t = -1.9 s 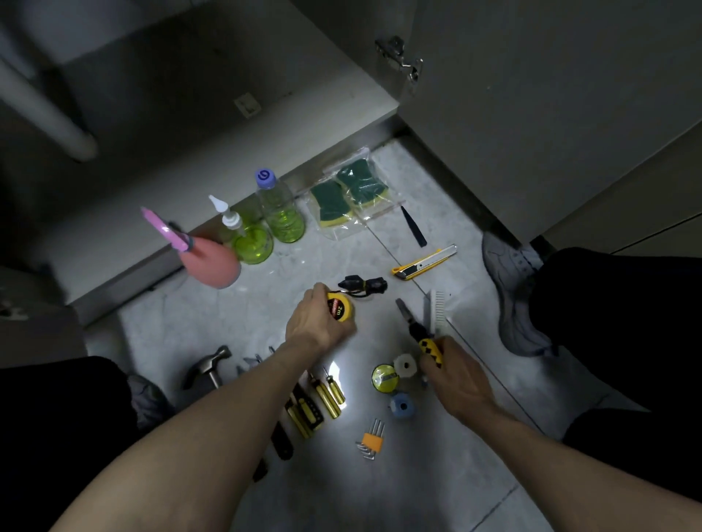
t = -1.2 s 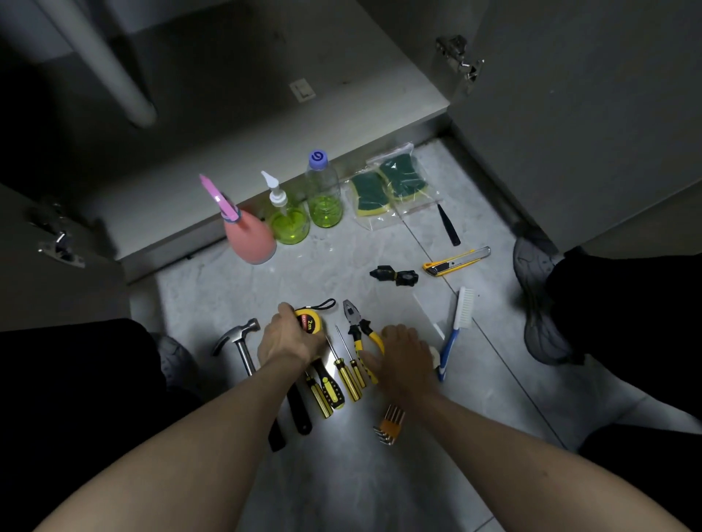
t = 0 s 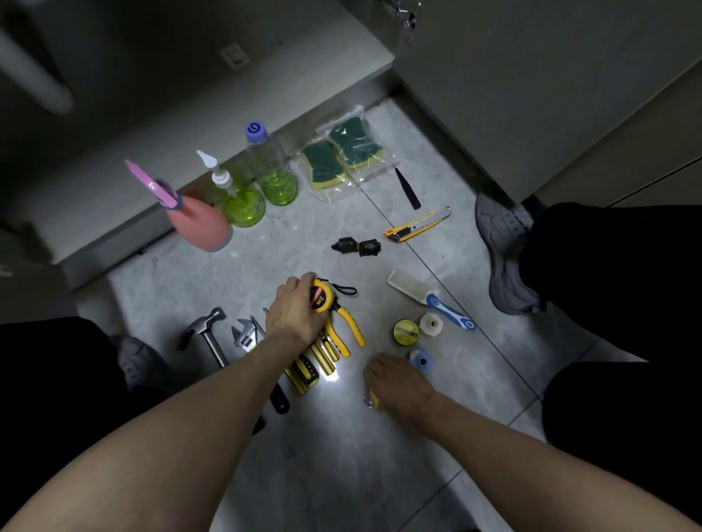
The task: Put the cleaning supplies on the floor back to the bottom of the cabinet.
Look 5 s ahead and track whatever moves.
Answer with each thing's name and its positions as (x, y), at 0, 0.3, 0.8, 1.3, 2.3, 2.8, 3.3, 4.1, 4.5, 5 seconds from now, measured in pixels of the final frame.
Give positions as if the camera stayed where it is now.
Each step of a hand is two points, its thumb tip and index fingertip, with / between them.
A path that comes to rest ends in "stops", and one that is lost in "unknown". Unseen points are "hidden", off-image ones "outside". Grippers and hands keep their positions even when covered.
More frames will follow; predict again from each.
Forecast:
yellow tape measure: (321, 295) (351, 274) (347, 272) stops
hex key set in orange holder: (373, 399) (391, 374) (362, 318) stops
yellow utility knife: (418, 225) (418, 225) (418, 225) (418, 225) (418, 225) (424, 219) (425, 187) (381, 280) (374, 277) (377, 283)
small black plastic part: (356, 247) (356, 247) (356, 247) (356, 247) (356, 247) (365, 237) (373, 228) (315, 243) (322, 242) (321, 239)
blue plastic fitting: (420, 360) (424, 360) (430, 361) (434, 361) (449, 331) (454, 339) stops
left hand: (325, 311)/(314, 277) (348, 287)/(349, 250) (335, 289)/(337, 254) (386, 305)/(386, 294) (415, 255)/(425, 246) (390, 233)/(399, 218) (357, 234)/(360, 230) (310, 256)/(307, 247) (313, 255)/(314, 244) (313, 252)/(313, 237)
right hand: (394, 405)/(382, 392) (389, 370)/(390, 367) (368, 306)/(367, 315) (414, 365)/(431, 347) (434, 328)/(453, 310) (446, 249)/(448, 243) (428, 200)/(434, 194) (398, 279)/(399, 290) (392, 288)/(386, 288) (392, 342)/(400, 317)

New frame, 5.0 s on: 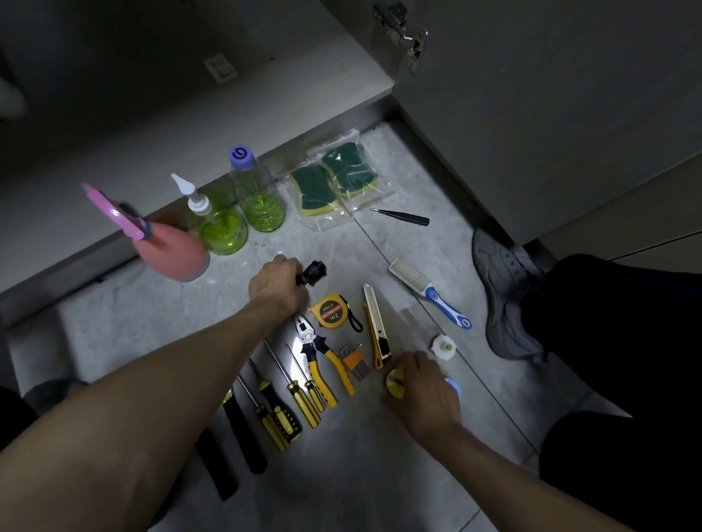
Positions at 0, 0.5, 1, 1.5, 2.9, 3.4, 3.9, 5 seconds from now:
blue and white brush: (429, 292) (429, 292) (429, 292) (429, 292) (348, 223) (352, 214) (339, 217) (339, 217)
black tester pen: (403, 217) (403, 217) (403, 217) (403, 217) (412, 225) (391, 299) stops
small black plastic part: (310, 274) (284, 265) (262, 270) (262, 270) (262, 270) (262, 270) (289, 263) (190, 311)
tape roll with yellow label: (396, 382) (348, 268) (336, 263) stops
blue plastic fitting: (453, 387) (453, 387) (453, 387) (453, 387) (453, 387) hidden hidden (246, 284)
left hand: (300, 286)/(301, 269) (272, 275)/(276, 263) (326, 261)/(330, 246) (335, 279)/(343, 251) (329, 236)/(327, 221) (322, 243)/(316, 225) (285, 275)/(285, 265) (187, 323)/(194, 309)
right hand: (385, 392)/(394, 363) (337, 275)/(349, 256) (366, 328)/(388, 314) (379, 323)/(386, 320) (419, 240)/(424, 234) (402, 311)/(398, 309) (425, 356)/(450, 333) (250, 296)/(241, 279)

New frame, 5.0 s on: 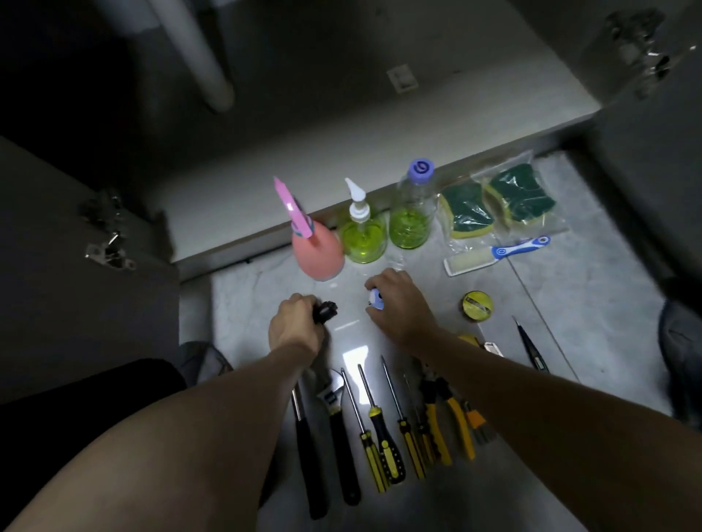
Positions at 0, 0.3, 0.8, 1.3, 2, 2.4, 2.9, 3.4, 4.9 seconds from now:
white plastic fitting: hidden hidden (584, 433) (426, 296) (400, 292) stops
blue plastic fitting: (376, 298) (382, 299) (388, 300) (367, 300) (362, 301) stops
clear bottle with purple cap: (412, 207) (412, 207) (412, 207) (412, 207) (412, 207) (412, 207) (425, 204) (512, 67) (516, 3)
green soap pump bottle: (363, 234) (363, 234) (363, 234) (363, 234) (363, 234) (363, 234) (368, 231) (425, 158) (468, 109)
left hand: (313, 322)/(321, 310) (323, 321)/(318, 301) (388, 312)/(392, 291) (363, 313)/(367, 299) (376, 248)/(371, 249) (367, 187)/(354, 167) (369, 194)/(353, 177) (436, 62)/(441, 48) outside
right hand: (376, 311)/(371, 291) (410, 316)/(417, 286) (578, 440)/(582, 413) (423, 311)/(421, 279) (441, 226)/(448, 209) (417, 180)/(423, 129) (438, 166)/(445, 144) outside (458, 134)/(507, 84)

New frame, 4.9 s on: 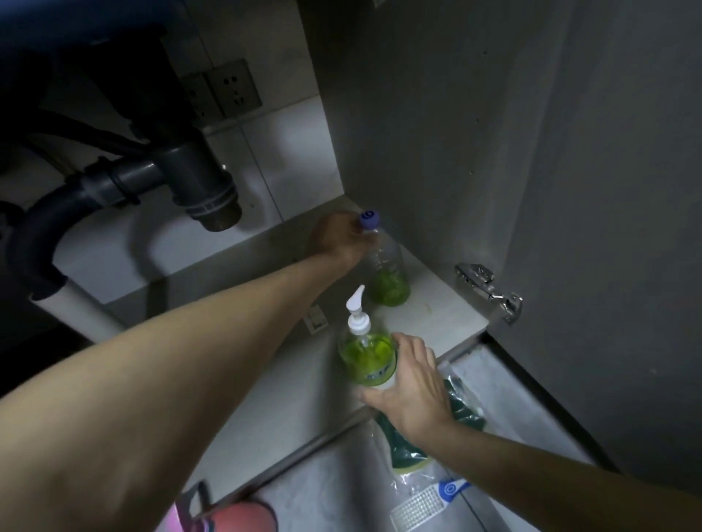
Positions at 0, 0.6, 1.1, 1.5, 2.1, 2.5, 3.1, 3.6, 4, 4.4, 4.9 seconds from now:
clear bottle with purple cap: (384, 263) (354, 258) (378, 243) stops
green soap pump bottle: (366, 351) (412, 298) (420, 278) (414, 275) stops
pink spray bottle: (230, 520) (230, 520) (230, 520) (230, 520) (230, 520) outside (404, 293) (453, 304) stops
wrapped green and yellow sponge: (403, 448) (403, 448) (403, 448) (403, 448) (403, 448) (403, 448) (403, 448) (403, 448) (411, 428) (400, 455) (294, 406)
wrapped green and yellow sponge: (462, 404) (462, 404) (462, 404) (462, 404) (462, 404) (462, 404) (462, 404) (462, 404) (444, 405) (448, 405) (361, 330)
left hand: (378, 239)/(373, 233) (348, 239)/(341, 225) (372, 221)/(367, 210) (375, 221)/(373, 214) (220, 426)/(208, 425) (186, 528)/(182, 488) (301, 367)/(299, 346) (377, 441)/(382, 443) (420, 432)/(400, 422) (399, 456)/(383, 440) (279, 415)/(274, 403)
right hand: (354, 390)/(391, 331) (391, 313)/(434, 285) (397, 293)/(444, 275) (404, 291)/(444, 271) (309, 395)/(305, 387) (288, 486)/(276, 477) (380, 336)/(427, 291) (434, 335)/(475, 312) (435, 429)/(457, 398) (449, 430)/(461, 409) (361, 347)/(381, 325)

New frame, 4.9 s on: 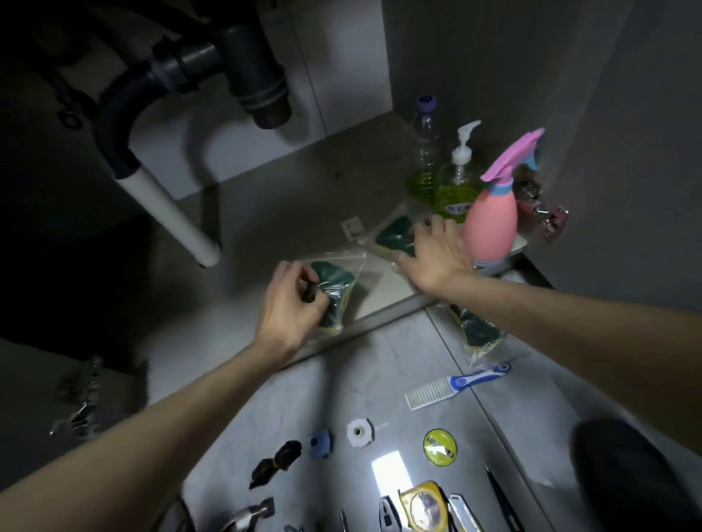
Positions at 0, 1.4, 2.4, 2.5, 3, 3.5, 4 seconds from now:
blue and white brush: (456, 384) (456, 384) (456, 384) (456, 384) (455, 383) (367, 292) (373, 254)
white plastic fitting: (360, 432) (360, 432) (360, 432) (361, 431) (366, 427) (302, 348) (304, 304)
wrapped green and yellow sponge: (331, 292) (407, 211) hidden hidden hidden hidden hidden
wrapped green and yellow sponge: (397, 236) (427, 256) stops
wrapped green and yellow sponge: (477, 328) (469, 311) (394, 210) stops
left hand: (318, 296)/(315, 284) (389, 214)/(401, 205) (365, 411)/(356, 402) (378, 421)/(361, 397) (370, 434)/(369, 405) (315, 355)/(307, 340) (311, 310)/(309, 302)
right hand: (395, 250)/(417, 234) (465, 333)/(486, 309) (394, 219)/(408, 223) (391, 233)/(388, 226) (462, 387)/(453, 366) (369, 308)/(386, 306) (367, 266)/(384, 261)

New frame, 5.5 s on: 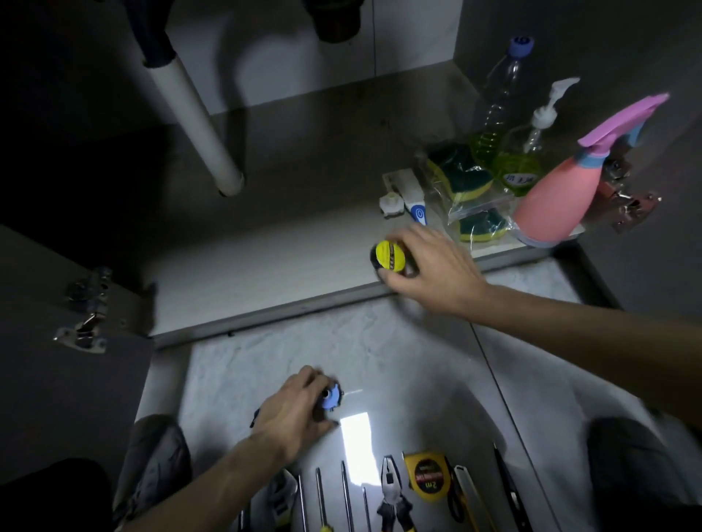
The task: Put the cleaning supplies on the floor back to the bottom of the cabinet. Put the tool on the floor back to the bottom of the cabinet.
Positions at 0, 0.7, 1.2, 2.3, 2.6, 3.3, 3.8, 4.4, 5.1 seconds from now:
tape roll with yellow label: (389, 256) (364, 217) stops
blue plastic fitting: (330, 396) (354, 318) (417, 231) (414, 240) stops
claw hammer: hidden hidden hidden (239, 531) (243, 531) (210, 516) (185, 284) (172, 261) (165, 255)
adjustable wrench: (280, 505) (280, 505) (280, 505) (280, 505) outside (300, 506) (317, 303) (269, 249) (254, 263)
left hand: (341, 418)/(336, 384) (356, 333)/(354, 308) (420, 241)/(414, 231) outside outside outside (190, 313)/(193, 324) (186, 284)/(171, 292) (175, 287)/(166, 287)
right hand: (381, 273)/(388, 242) (390, 214)/(384, 198) (472, 393)/(459, 380) (360, 495)/(361, 502) outside outside (290, 337)/(292, 331) (248, 261)/(248, 247) (231, 290)/(239, 274)

